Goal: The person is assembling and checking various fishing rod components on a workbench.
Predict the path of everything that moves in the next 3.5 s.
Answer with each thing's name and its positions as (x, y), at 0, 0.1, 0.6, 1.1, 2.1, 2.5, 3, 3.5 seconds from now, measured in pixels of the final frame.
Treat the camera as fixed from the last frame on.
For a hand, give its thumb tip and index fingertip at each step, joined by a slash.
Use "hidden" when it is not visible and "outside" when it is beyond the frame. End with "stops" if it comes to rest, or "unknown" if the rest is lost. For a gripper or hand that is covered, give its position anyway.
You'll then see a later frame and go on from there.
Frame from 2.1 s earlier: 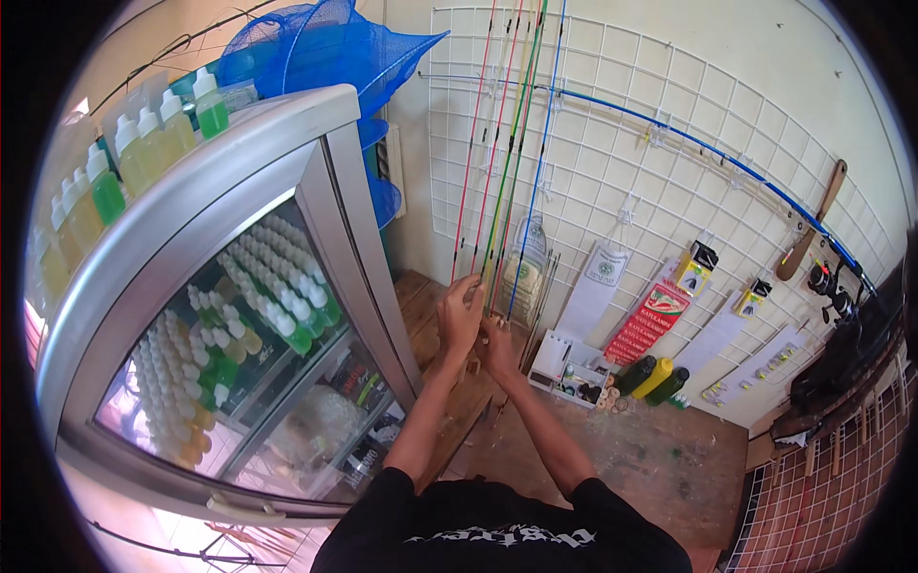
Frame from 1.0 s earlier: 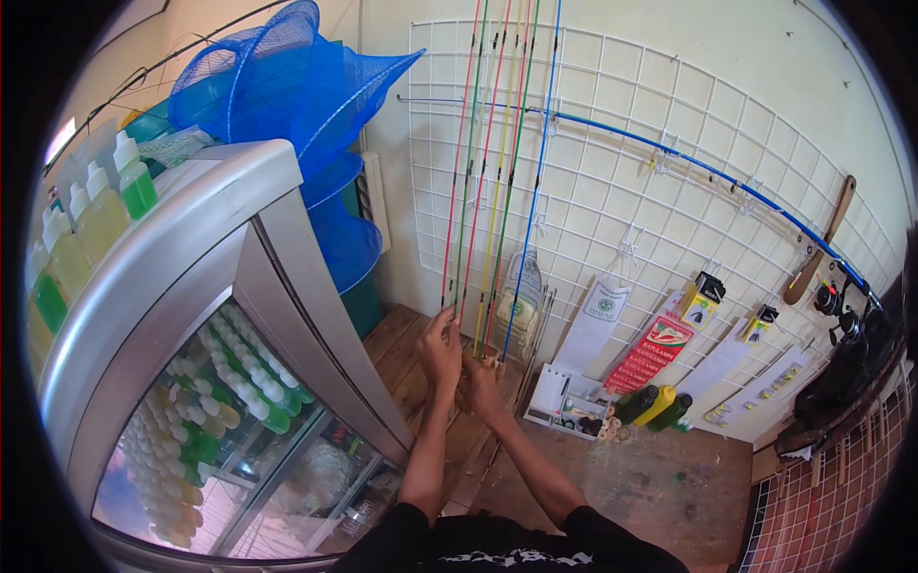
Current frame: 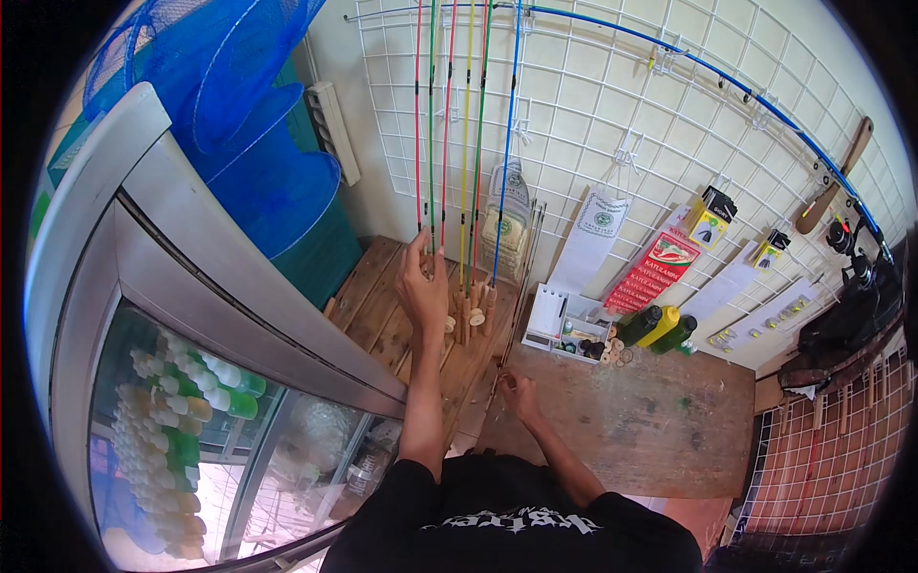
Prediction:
pale yellow fishing rod with wooden handle: hidden hidden hidden (520, 317) (519, 313) (518, 313) (513, 320) (507, 356)
green fishing rod with wooden handle: (430, 122) (432, 122) (439, 154) stops
left hand: (439, 249)/(426, 230) (440, 251)/(424, 230) (449, 259)/(436, 237) (498, 380)/(499, 372) (502, 403)/(497, 394) (502, 403)/(497, 392) (500, 399)/(496, 389) (499, 393)/(495, 376)
right hand: (501, 381)/(500, 373) (502, 384)/(500, 375) (510, 385)/(508, 377) (532, 285)/(530, 284) (526, 287)/(526, 288) (523, 290)/(524, 288) (515, 312)/(518, 312) (515, 352)/(519, 349)

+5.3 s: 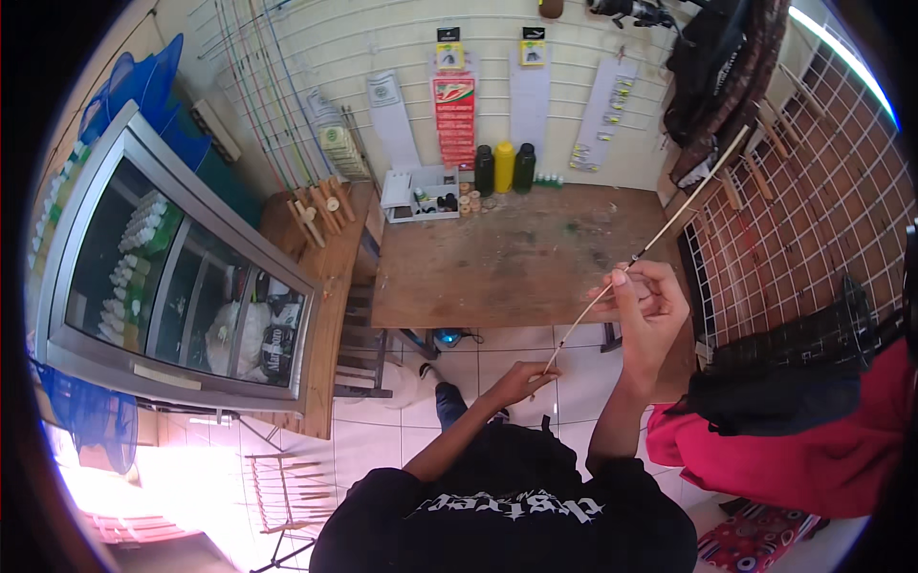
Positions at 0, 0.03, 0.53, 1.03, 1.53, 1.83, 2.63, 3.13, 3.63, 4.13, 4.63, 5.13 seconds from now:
pale yellow fishing rod with wooden handle: (631, 264) (640, 264) (612, 273) (566, 161) (525, 81) (511, 70) (505, 81) (497, 106) stops
left hand: (549, 381)/(553, 367) (556, 381)/(560, 370) (597, 325)/(600, 318) (585, 154)/(586, 141) (526, 121)/(523, 105) (511, 139)/(508, 129) (507, 162)/(502, 151) (464, 220)/(463, 218) (470, 209)/(469, 192) (465, 208)/(464, 205) (465, 210)/(466, 206) (467, 210)/(462, 199)
right hand: (619, 277)/(628, 269) (626, 275)/(634, 268) (572, 360)/(576, 333) (535, 347)/(528, 340) (517, 242)/(510, 232) (501, 202)/(497, 195) (498, 217)/(500, 211) (525, 283)/(528, 266) (533, 278)/(531, 268) stops

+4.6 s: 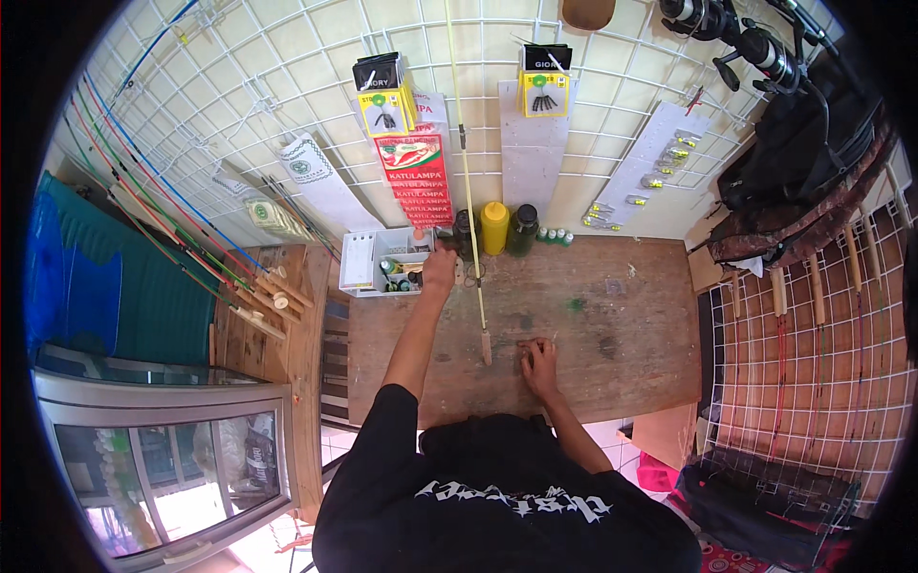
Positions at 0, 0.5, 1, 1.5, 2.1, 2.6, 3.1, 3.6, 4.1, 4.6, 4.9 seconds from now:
small wooden line spool: hidden (447, 272) (462, 348) (483, 389) (494, 388) (494, 398) (496, 396) (479, 400) (453, 385) (463, 381) (471, 381)
left hand: (447, 265)/(448, 259) (448, 283)/(440, 267) (470, 359)/(453, 334) (483, 398)/(472, 380) (494, 393)/(484, 381) (487, 399)/(492, 386) (489, 394)/(491, 380) (464, 397)/(468, 385) (458, 393)/(445, 371) (480, 390)/(460, 371) (475, 389)/(466, 370)
right hand: (526, 355)/(524, 344) (529, 351)/(528, 339) (499, 354)/(498, 344) (496, 388)/(495, 382) (511, 384)/(512, 381) (513, 394)/(514, 388) (517, 385)/(518, 379) (517, 385)/(517, 384) (519, 354)/(520, 358) (494, 357)/(491, 346) (483, 381)/(483, 372)

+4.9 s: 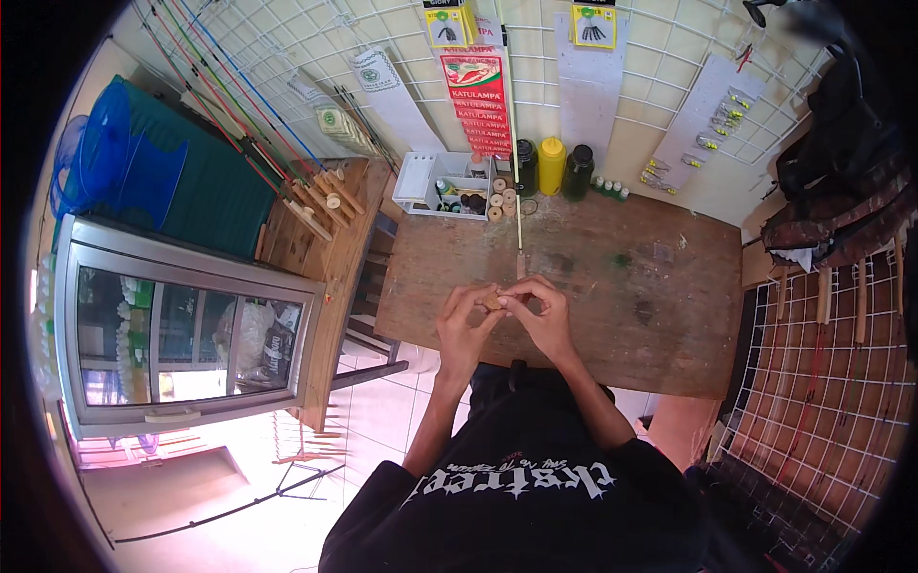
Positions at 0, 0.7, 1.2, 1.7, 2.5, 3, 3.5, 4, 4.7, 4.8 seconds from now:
small wooden line spool: (493, 301) (476, 299) (474, 302) (496, 320) (492, 316) (522, 316) (524, 312) (493, 309) stops
left hand: (497, 311)/(491, 288) (483, 316)/(471, 287) (480, 319)/(467, 290) (499, 337)/(490, 305) (490, 316)/(489, 296) (511, 325)/(497, 289) (514, 318)/(513, 302) (493, 321)/(487, 296) (494, 329)/(485, 299) (490, 329)/(480, 298)
right hand: (505, 302)/(507, 293) (631, 256)/(624, 260) (669, 260)/(678, 244) (524, 328)/(513, 316) (604, 290)/(605, 268) (510, 331)/(520, 301) (511, 328)/(529, 296) (540, 318)/(539, 306) (513, 330)/(509, 313) (518, 327)/(511, 321)

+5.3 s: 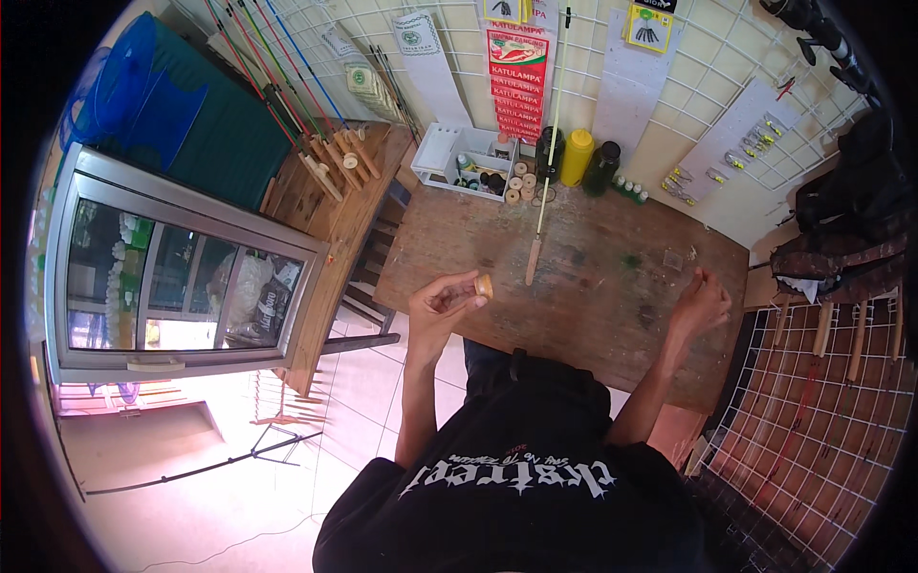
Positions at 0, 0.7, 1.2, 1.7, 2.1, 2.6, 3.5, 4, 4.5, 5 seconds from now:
small wooden line spool: (483, 286) (495, 288) (482, 281) (457, 279) (445, 280) (513, 289) (435, 279) (414, 274) (450, 277) (453, 275)
left hand: (485, 304)/(477, 273) (496, 307)/(489, 275) (480, 293)/(477, 271) (454, 286)/(446, 263) (442, 289)/(432, 267) (507, 304)/(502, 275) (436, 290)/(424, 268) (419, 282)/(409, 269) (454, 278)/(451, 269) (497, 306)/(494, 296)
right hand: (697, 275)/(701, 274) (516, 313)/(511, 305) (616, 269)/(606, 282) (728, 267)/(718, 263) (704, 271)/(714, 271) (528, 305)/(522, 281) (731, 247)/(732, 240) (767, 264)/(771, 263) (615, 283)/(617, 274) (556, 325)/(562, 318)

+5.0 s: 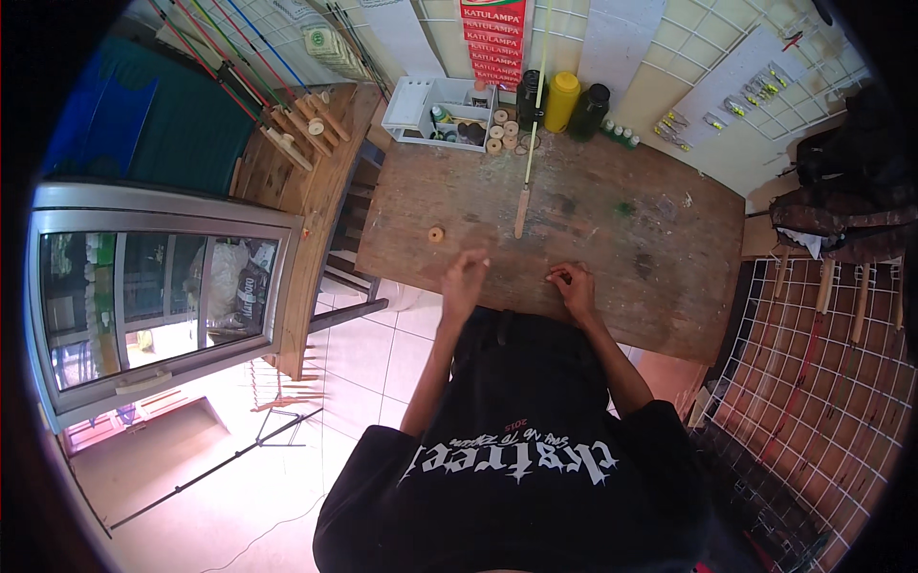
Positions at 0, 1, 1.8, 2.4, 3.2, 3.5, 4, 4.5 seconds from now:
left hand: (486, 263)/(482, 253) (498, 281)/(498, 273) (501, 277)/(502, 269) (503, 269)/(504, 261) (514, 272)/(515, 264) (544, 270)/(548, 255) (561, 263)/(555, 245) (507, 210)/(505, 209)
right hand: (550, 278)/(555, 271) (578, 271)/(584, 268) (576, 254)/(582, 254) (600, 255)/(606, 255) (580, 263)/(584, 264) (580, 248)/(582, 246) (574, 234)/(582, 230) (603, 243)/(610, 238)

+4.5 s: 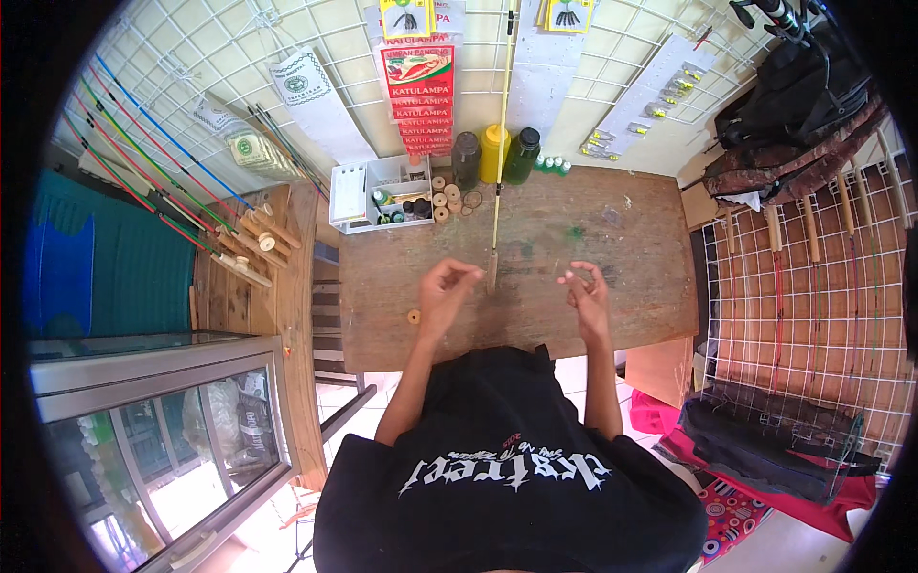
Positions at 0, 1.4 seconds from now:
left hand: (481, 277)/(477, 275) (484, 303)/(483, 299)
right hand: (571, 273)/(575, 265) (496, 309)/(497, 309)

